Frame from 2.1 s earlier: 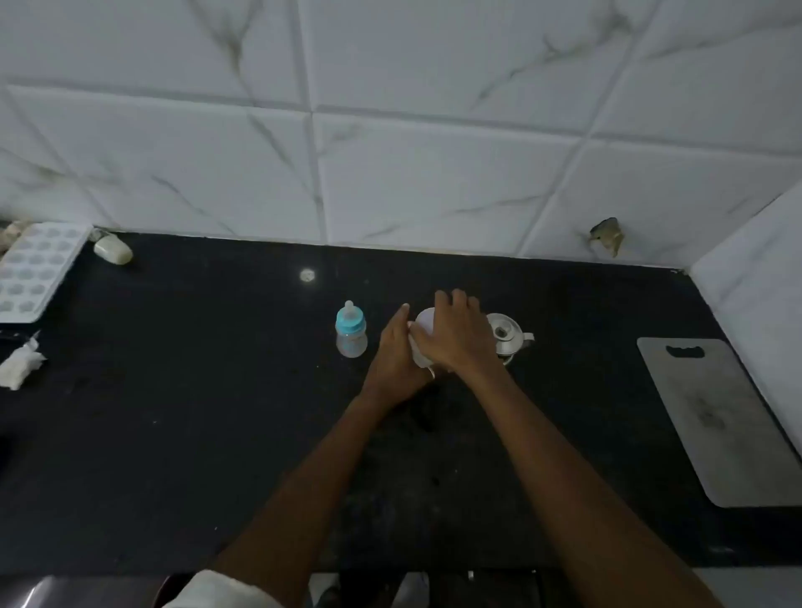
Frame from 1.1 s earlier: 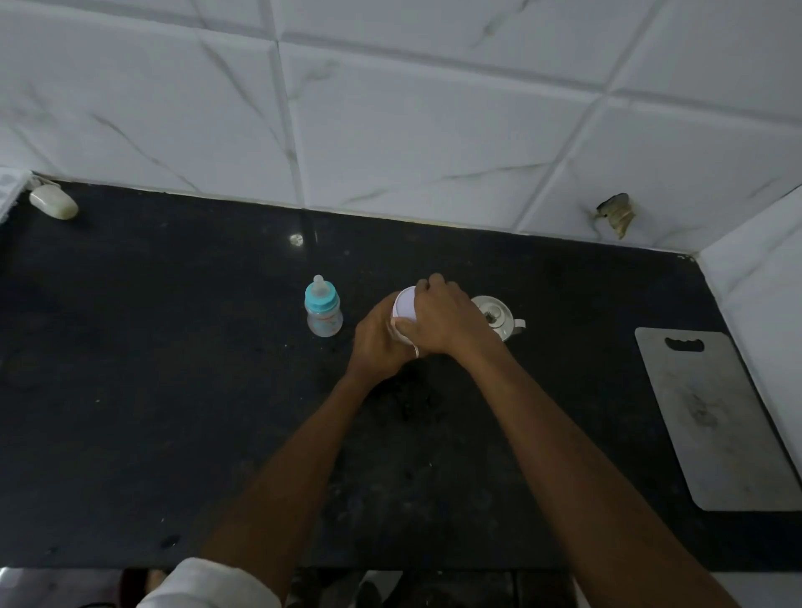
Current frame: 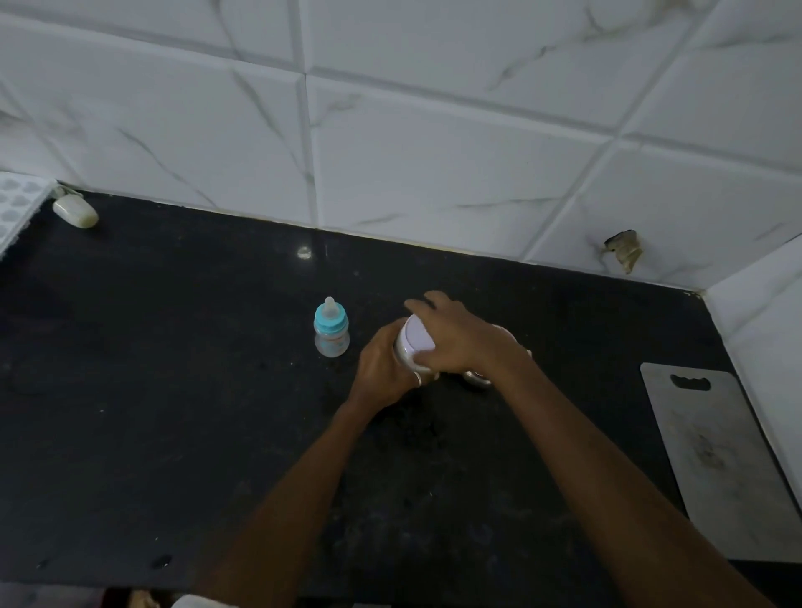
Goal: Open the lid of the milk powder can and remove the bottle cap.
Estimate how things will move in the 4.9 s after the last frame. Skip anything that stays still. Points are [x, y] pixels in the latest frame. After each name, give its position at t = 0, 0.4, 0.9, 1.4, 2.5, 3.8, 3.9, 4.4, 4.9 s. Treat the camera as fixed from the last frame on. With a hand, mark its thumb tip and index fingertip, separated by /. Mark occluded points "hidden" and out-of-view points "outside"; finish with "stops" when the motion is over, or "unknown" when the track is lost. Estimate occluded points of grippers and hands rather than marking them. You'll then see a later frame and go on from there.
lavender round lid: [421, 335] [407, 326] [415, 325] [413, 340] [409, 329] [480, 456] stops
clear milk powder jar: [410, 357] [401, 350] [411, 357] [409, 359] [401, 340] [421, 345] stops
clear baby bottle: [332, 342] [332, 342] [332, 342] [332, 342] [332, 342] [332, 342] [332, 342] [332, 342] [318, 333]
left hand: [435, 377]/[411, 323] [429, 368]/[416, 331] [431, 372]/[404, 328] [426, 372]/[401, 329] [432, 364]/[410, 328] [441, 377]/[407, 328] [443, 379]/[392, 321] [347, 336]/[303, 286] [338, 343]/[330, 312]
right hand: [418, 358]/[411, 303] [390, 337]/[422, 314] [403, 330]/[428, 293] [425, 370]/[393, 312] [399, 342]/[420, 310] [456, 464]/[484, 413] [454, 437]/[486, 399] [342, 314]/[360, 278] [314, 319]/[334, 299]

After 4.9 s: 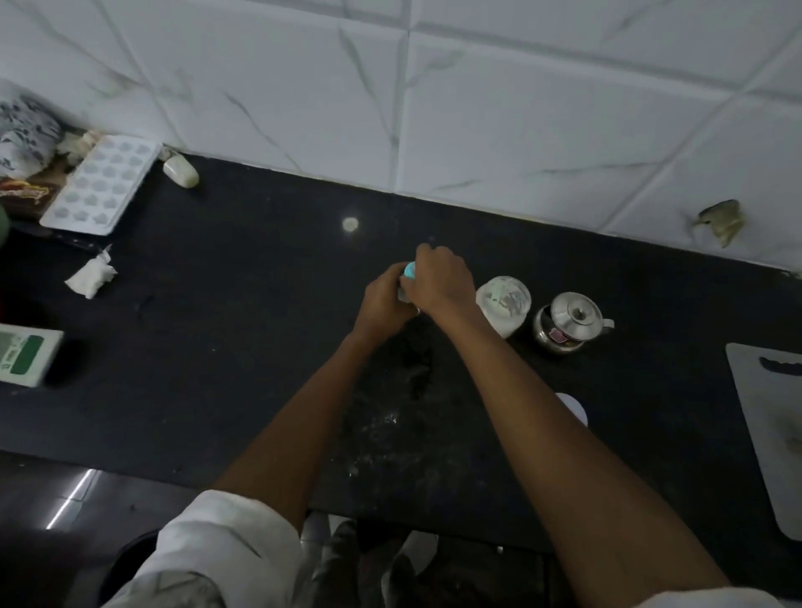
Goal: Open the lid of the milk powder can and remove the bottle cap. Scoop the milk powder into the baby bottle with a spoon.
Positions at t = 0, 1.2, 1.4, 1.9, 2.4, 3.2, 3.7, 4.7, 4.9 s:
clear milk powder jar: [503, 307] [503, 307] [503, 307] [503, 307] [503, 307] [503, 307] [503, 307] [491, 297] [499, 280]
blue bottle cap with teat: [410, 271] [405, 278] [404, 279] [407, 268] [399, 342] [412, 344] stops
pale green measuring scoop: [501, 302] [501, 302] [501, 302] [501, 302] [501, 302] [501, 302] hidden hidden [512, 274]
left hand: [421, 302]/[413, 273] [407, 298]/[404, 294] [413, 299]/[412, 288] [410, 299]/[409, 291] [427, 306]/[415, 273] [435, 285]/[405, 245] [494, 291]/[492, 235] [504, 320]/[496, 283] [513, 304]/[499, 265]
right hand: [402, 277]/[420, 260] [402, 269]/[418, 261] [402, 285]/[409, 261] [406, 276]/[416, 251] [395, 355]/[410, 320] [433, 315]/[448, 305] [533, 282]/[531, 280] [500, 291]/[496, 288] [513, 285]/[514, 274]

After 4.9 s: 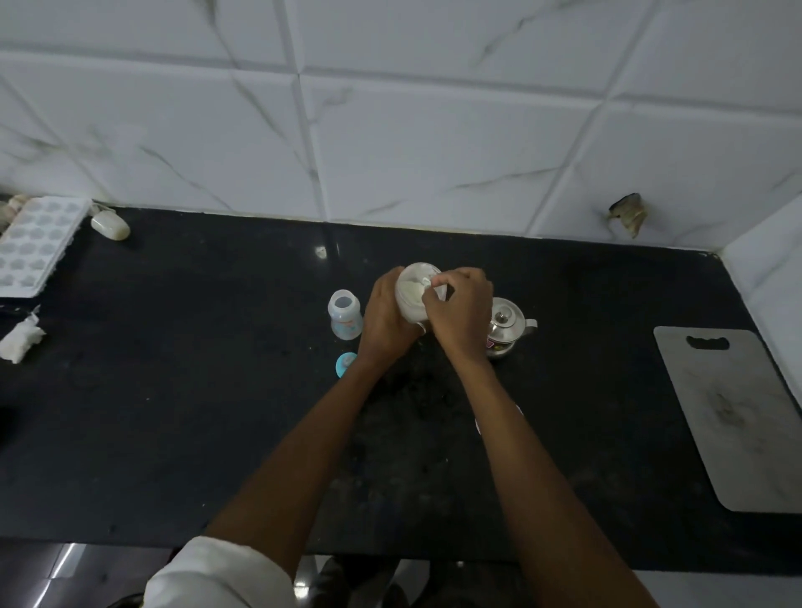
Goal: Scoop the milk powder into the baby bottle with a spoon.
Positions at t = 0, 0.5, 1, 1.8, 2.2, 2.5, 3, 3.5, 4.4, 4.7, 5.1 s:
clear milk powder jar: [416, 295] [418, 286] [419, 291] [420, 298] [427, 321] [424, 331] [421, 335] [415, 339] stops
clear baby bottle: [346, 316] [346, 316] [346, 316] [346, 316] [346, 316] [346, 316] [346, 316] [342, 313] [341, 229] [351, 171] [351, 152]
pale green measuring scoop: [426, 287] [427, 285] [427, 301] [439, 288] [451, 301] [442, 309] [434, 286] [380, 270] [387, 200] [392, 102] [373, 81]
left hand: [433, 316]/[415, 280] [421, 318]/[400, 260] [412, 328]/[405, 263] [430, 331]/[396, 270] [442, 347]/[418, 300] [439, 357]/[415, 311] [434, 343]/[380, 290] [359, 317]/[320, 273] [364, 245]/[341, 214] [376, 180]/[340, 140] [378, 158]/[342, 124]
right hand: [429, 297]/[429, 287] [435, 293]/[427, 283] [430, 305]/[423, 294] [466, 299]/[470, 287] [479, 310]/[481, 301] [467, 320]/[469, 312] [458, 298]/[461, 289] [404, 279]/[408, 270] [417, 214]/[421, 205] [436, 113]/[441, 101] [430, 82]/[426, 71]

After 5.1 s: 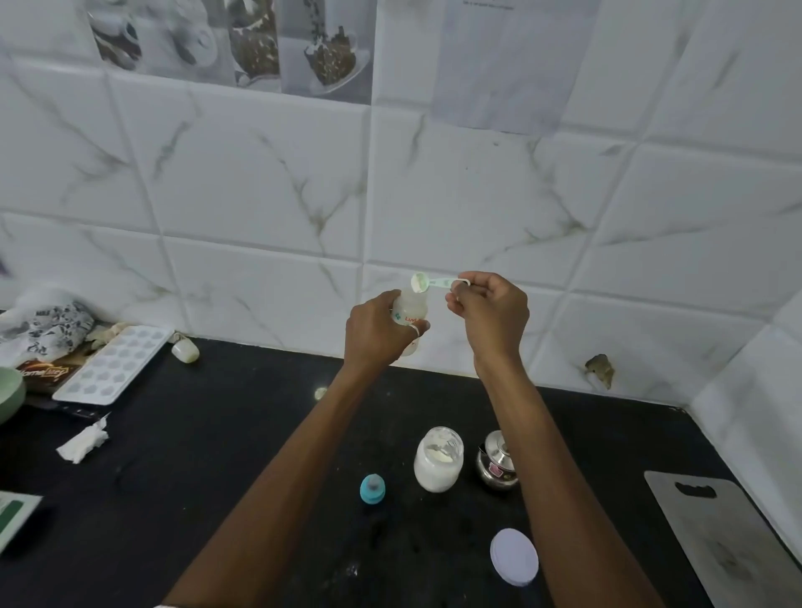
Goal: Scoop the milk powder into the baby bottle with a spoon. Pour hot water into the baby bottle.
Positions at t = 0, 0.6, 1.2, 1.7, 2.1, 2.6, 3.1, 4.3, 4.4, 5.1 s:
clear baby bottle: [410, 315] [409, 316] [408, 317] [408, 321] [408, 325] [409, 330] [407, 358] [398, 393] [400, 393] [452, 382]
pale green measuring scoop: [432, 282] [427, 289] [425, 293] [425, 298] [425, 301] [431, 305] [461, 346] [435, 445] [435, 445] [449, 448]
left hand: [426, 319]/[404, 298] [429, 320]/[403, 299] [426, 323]/[401, 300] [425, 328]/[403, 310] [427, 330]/[402, 307] [427, 337]/[403, 313] [424, 364]/[401, 339] [412, 405]/[394, 379] [413, 406]/[396, 379] [466, 392]/[449, 366]
right hand: [463, 285]/[461, 280] [456, 295]/[450, 287] [453, 298]/[449, 291] [452, 305]/[446, 296] [451, 307]/[447, 298] [463, 311]/[462, 304] [485, 362]/[488, 357] [449, 443]/[444, 442] [450, 443]/[446, 439] [543, 413]/[539, 434]

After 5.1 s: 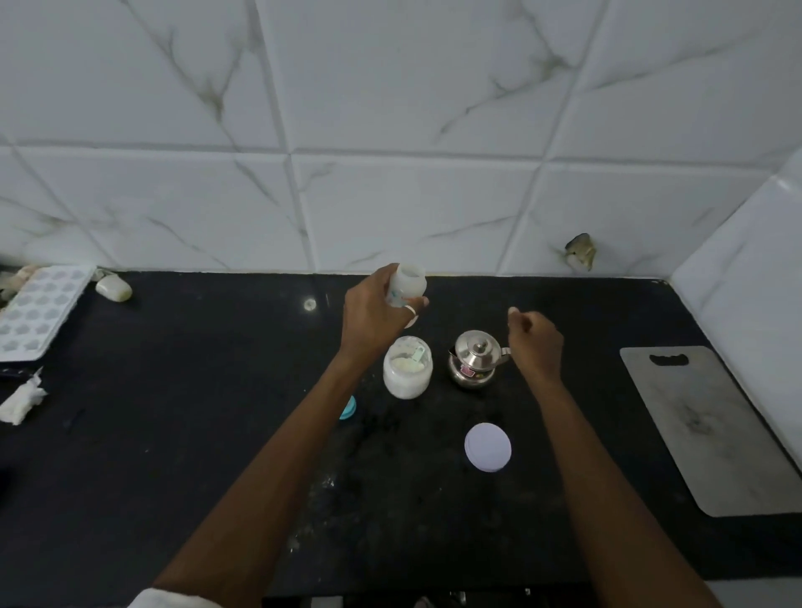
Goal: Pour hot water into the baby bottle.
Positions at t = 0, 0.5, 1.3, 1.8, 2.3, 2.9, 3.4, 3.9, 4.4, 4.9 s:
clear baby bottle: [405, 291] [410, 288] [414, 289] [365, 202] [326, 173] [315, 178] [318, 169] [316, 169] stops
small steel kettle: [475, 359] [481, 355] [502, 313] [473, 126] [362, 37] [329, 36] [318, 22] [308, 6] [308, 6] outside
left hand: [424, 299]/[404, 271] [430, 296]/[411, 270] [435, 298]/[412, 265] [394, 209]/[344, 160] [357, 179]/[308, 127] [345, 179]/[297, 130] [347, 172]/[302, 126] [345, 171]/[299, 125] [346, 170]/[296, 123] [343, 168]/[292, 121]
right hand: [515, 309]/[511, 331] [506, 332]/[501, 359] [521, 288]/[513, 320] [494, 31]/[525, 113] outside outside outside outside outside outside

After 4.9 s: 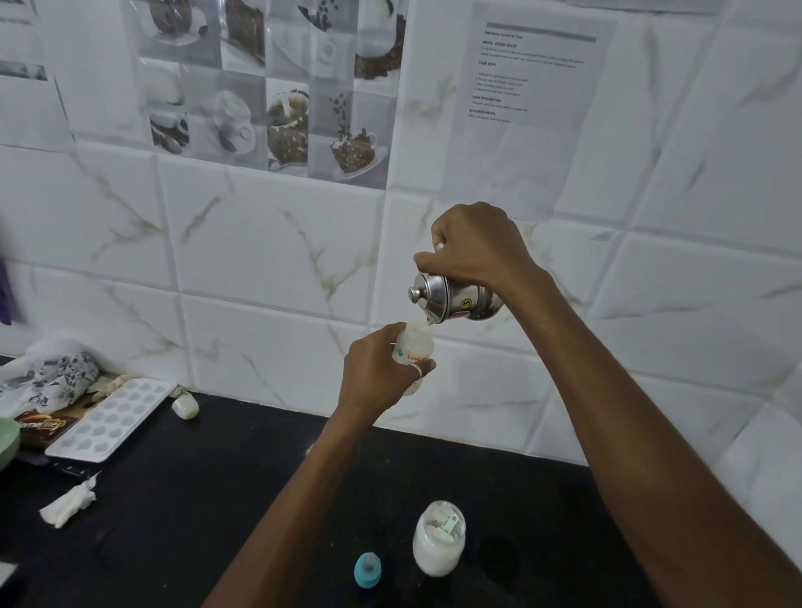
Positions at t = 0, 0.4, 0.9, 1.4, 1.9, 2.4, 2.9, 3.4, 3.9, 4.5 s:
clear baby bottle: [412, 351] [413, 350] [413, 351] [414, 352] [414, 354] [424, 379] [434, 393] [441, 442] [443, 475] [448, 478]
small steel kettle: [456, 296] [455, 296] [452, 297] [453, 298] [468, 311] [485, 374] [516, 399] [521, 507] [507, 538] [511, 540]
left hand: [435, 357]/[404, 322] [434, 358]/[404, 323] [436, 358]/[405, 324] [437, 360]/[408, 325] [436, 360]/[408, 326] [446, 387]/[418, 351] [455, 402]/[429, 364] [462, 455]/[443, 422] [462, 489]/[440, 456] [466, 493]/[442, 457]
right hand: [430, 259]/[455, 261] [425, 260]/[450, 261] [419, 262]/[444, 260] [421, 261]/[446, 260] [449, 270]/[478, 277] [495, 332]/[508, 347] [533, 362]/[534, 371] [534, 484]/[532, 489] [520, 515]/[516, 527] [547, 506]/[550, 530]

